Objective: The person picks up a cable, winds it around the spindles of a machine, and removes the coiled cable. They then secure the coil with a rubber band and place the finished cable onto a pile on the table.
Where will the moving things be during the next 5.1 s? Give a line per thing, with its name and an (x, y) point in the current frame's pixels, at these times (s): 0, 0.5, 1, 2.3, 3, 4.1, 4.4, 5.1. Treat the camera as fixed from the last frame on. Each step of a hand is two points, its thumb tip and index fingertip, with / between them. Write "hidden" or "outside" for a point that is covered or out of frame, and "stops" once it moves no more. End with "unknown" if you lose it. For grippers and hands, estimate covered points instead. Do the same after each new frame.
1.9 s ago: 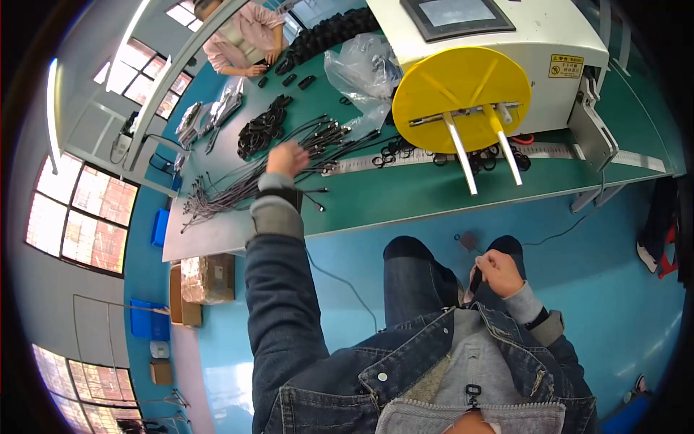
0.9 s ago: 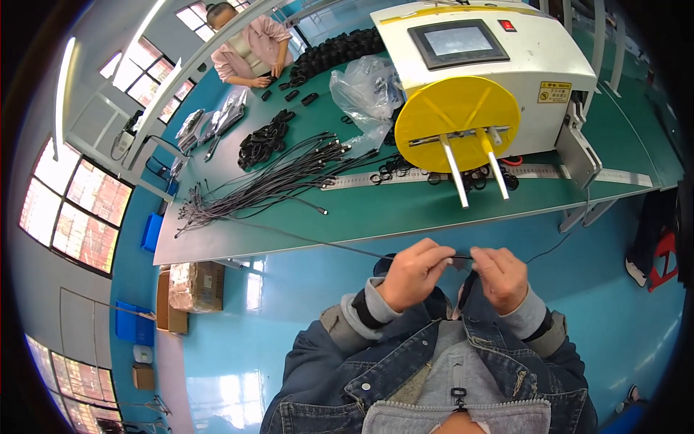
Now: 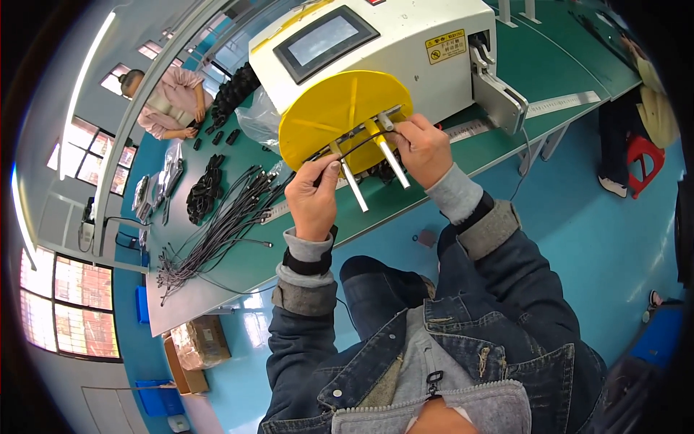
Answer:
black USB cable: (321, 178) (324, 172) (335, 156) (369, 165) (374, 168) (399, 187) (398, 237) (404, 258)
left hand: (335, 165)/(335, 157) (336, 163)/(337, 159) (332, 161)/(334, 157) (355, 189)/(349, 177) (371, 182)/(349, 152) (401, 203)/(384, 199) (410, 254)/(414, 223) (412, 278)/(406, 266)
right hand: (392, 136)/(396, 130) (436, 174)/(442, 168) (390, 135)/(396, 129) (439, 201)/(441, 199) (398, 169)/(407, 130) (400, 189)/(408, 176) (404, 225)/(406, 213) (404, 257)/(400, 244)

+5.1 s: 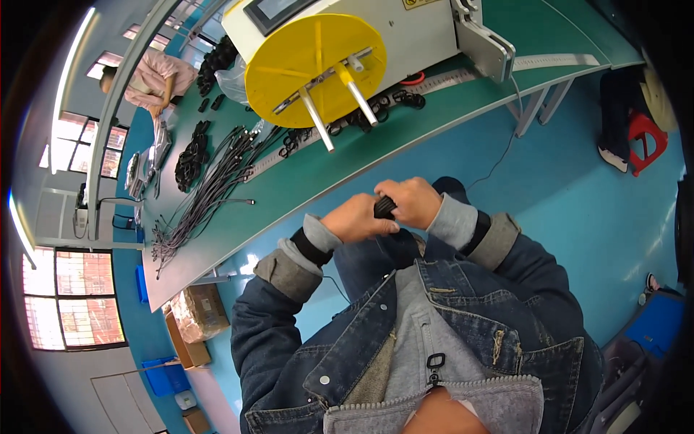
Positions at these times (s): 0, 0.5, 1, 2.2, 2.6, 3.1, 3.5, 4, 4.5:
black USB cable: (384, 207) (379, 210) (384, 208) (384, 208) (383, 220) (384, 224) (379, 210) (380, 164) (357, 126)
black rubber band: hidden hidden hidden hidden hidden hidden hidden (406, 97) (383, 123)
left hand: (393, 228)/(387, 216) (387, 206)/(392, 213) (383, 213)/(390, 214) (378, 215)/(381, 211) (387, 232)/(396, 225) (385, 234)/(391, 236) (395, 223)/(396, 226) (399, 169)/(402, 169) (378, 122)/(373, 121)
right hand: (384, 207)/(380, 193) (387, 204)/(389, 200) (395, 206)/(396, 204) (401, 207)/(394, 193) (392, 217)/(390, 202) (390, 222)/(392, 213) (390, 209)/(388, 197) (403, 91)/(403, 85) (389, 117)/(390, 121)

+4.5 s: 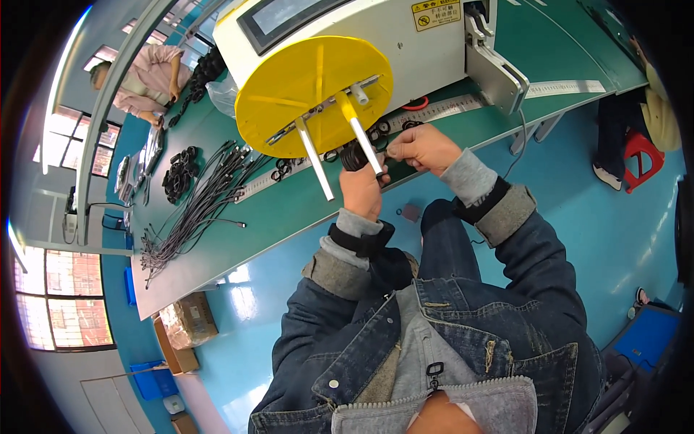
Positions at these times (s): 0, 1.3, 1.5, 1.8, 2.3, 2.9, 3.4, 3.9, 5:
black USB cable: (356, 156) (314, 192) (317, 195) (333, 205) (352, 220) (336, 226) (346, 222) (325, 227) (172, 143)
black rubber band: (384, 153) (342, 189) (352, 189) (364, 215) (357, 220) (345, 227) (333, 225) (323, 223) (172, 143)
black rubber band: (385, 156) (349, 201) (357, 198) hidden hidden hidden (344, 202) stops
left hand: (379, 153)/(373, 151) (337, 199)/(330, 185) (341, 198)/(333, 187) (356, 215)/(351, 206) (373, 232)/(361, 211) (367, 246)/(357, 216) (374, 233)/(366, 223) (290, 213)/(333, 225) (186, 174)/(189, 172)
right hand: (390, 148)/(390, 151) (344, 193)/(342, 196) (363, 187)/(355, 190) (368, 225)/(357, 218) (363, 239)/(343, 205) (365, 230)/(356, 205) (367, 228)/(353, 205) (403, 212)/(387, 196) (413, 242)/(409, 238)

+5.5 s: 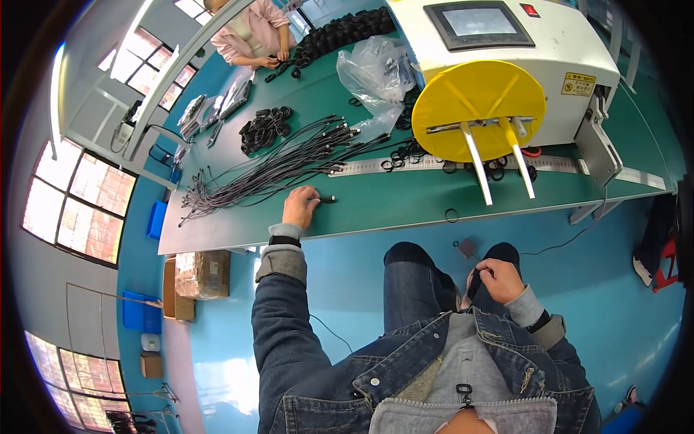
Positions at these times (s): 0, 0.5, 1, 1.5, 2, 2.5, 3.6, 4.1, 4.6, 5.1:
black USB cable: (266, 199) (303, 218) (353, 235) (403, 262) (498, 164) (504, 153) (554, 177) (591, 185) (563, 167) (569, 174)
black rubber band: (451, 215) (476, 192) (501, 168) hidden hidden hidden hidden hidden hidden hidden
left hand: (315, 201)/(316, 195) (380, 217)/(380, 215) (459, 238)/(458, 234) (518, 269)/(520, 259) (453, 163)/(453, 155) (461, 144)/(461, 138) (465, 178)/(463, 164) (496, 178)/(496, 168) (489, 172)/(479, 130) (504, 178)/(493, 148)
right hand: (485, 272)/(482, 268) (452, 230)/(448, 210) (497, 185)/(495, 170) (536, 255)/(540, 242) (521, 166)/(529, 157) (526, 149)/(532, 145) (537, 259)/(535, 260) (527, 216)/(527, 215) (506, 174)/(530, 137) (492, 182)/(517, 146)

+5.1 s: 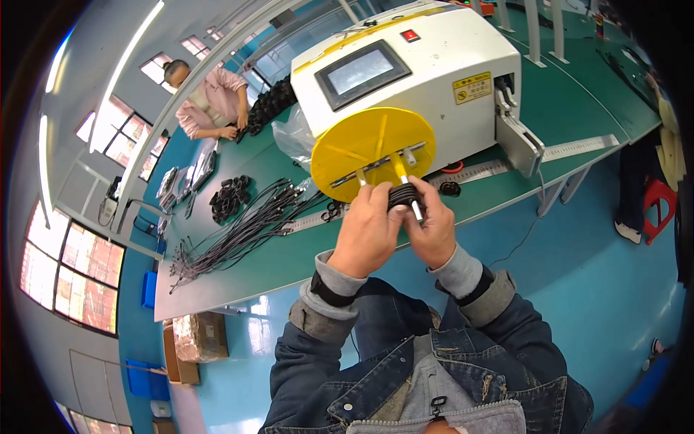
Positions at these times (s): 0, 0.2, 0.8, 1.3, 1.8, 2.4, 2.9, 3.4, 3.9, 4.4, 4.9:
black USB cable: (402, 196) (405, 197) (415, 273) (414, 283) (416, 290) (421, 286) (417, 289) (414, 293) (384, 274) (354, 292) (349, 293)
black rubber band: hidden hidden hidden hidden hidden hidden hidden hidden hidden (375, 290) (363, 309)
left hand: (401, 208)/(388, 184) (403, 209)/(390, 204) (419, 277)/(421, 258) (420, 272)/(423, 276) (427, 264)/(427, 273) (424, 295)/(419, 299) (423, 305)/(414, 307) (419, 298)/(420, 293) (403, 281)/(403, 281) (383, 287)/(381, 280) (379, 292)/(377, 286)
right hand: (398, 213)/(416, 173) (405, 204)/(417, 182) (416, 258)/(421, 243) (417, 266)/(427, 256) (418, 269)/(425, 259) (414, 282)/(414, 277) (417, 284)/(421, 279) (414, 297)/(416, 285) (389, 215)/(393, 211) (391, 281)/(391, 287) (389, 311)/(383, 312)

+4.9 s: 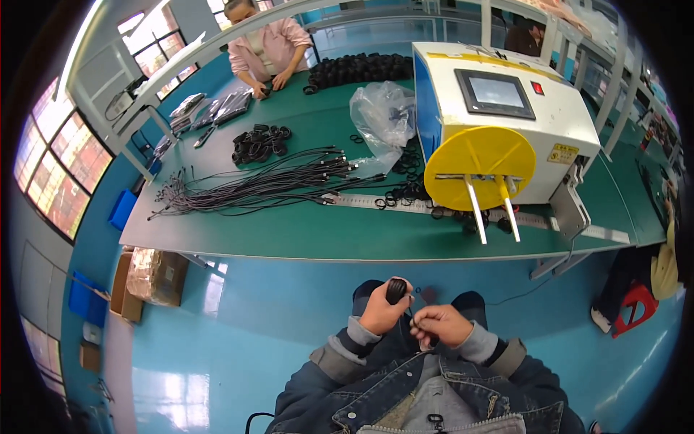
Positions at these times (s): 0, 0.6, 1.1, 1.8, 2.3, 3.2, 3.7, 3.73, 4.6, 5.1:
black USB cable: (396, 291) (420, 308) (404, 307) (426, 319) (405, 289) (260, 112) stops
black rubber band: (411, 311) (419, 311) (410, 308) (432, 319) (410, 289) (259, 110) (259, 110) (259, 110) hidden hidden
black USB cable: hidden hidden hidden hidden hidden (257, 210) (254, 213) (254, 213) (272, 215) (259, 225)
left hand: (411, 298)/(409, 291) (425, 325)/(426, 318) (389, 288)/(425, 292) (414, 303)/(432, 311) (399, 283)/(417, 288) (295, 214)/(284, 195) (285, 208)/(278, 196) (286, 208)/(279, 196) (269, 204)/(266, 201) (284, 241)/(283, 241)
right hand: (420, 319)/(411, 319) (427, 326)/(410, 293) (439, 301)/(431, 292) (424, 298)/(423, 302) (434, 287)/(427, 293) (440, 334)/(441, 337) unknown

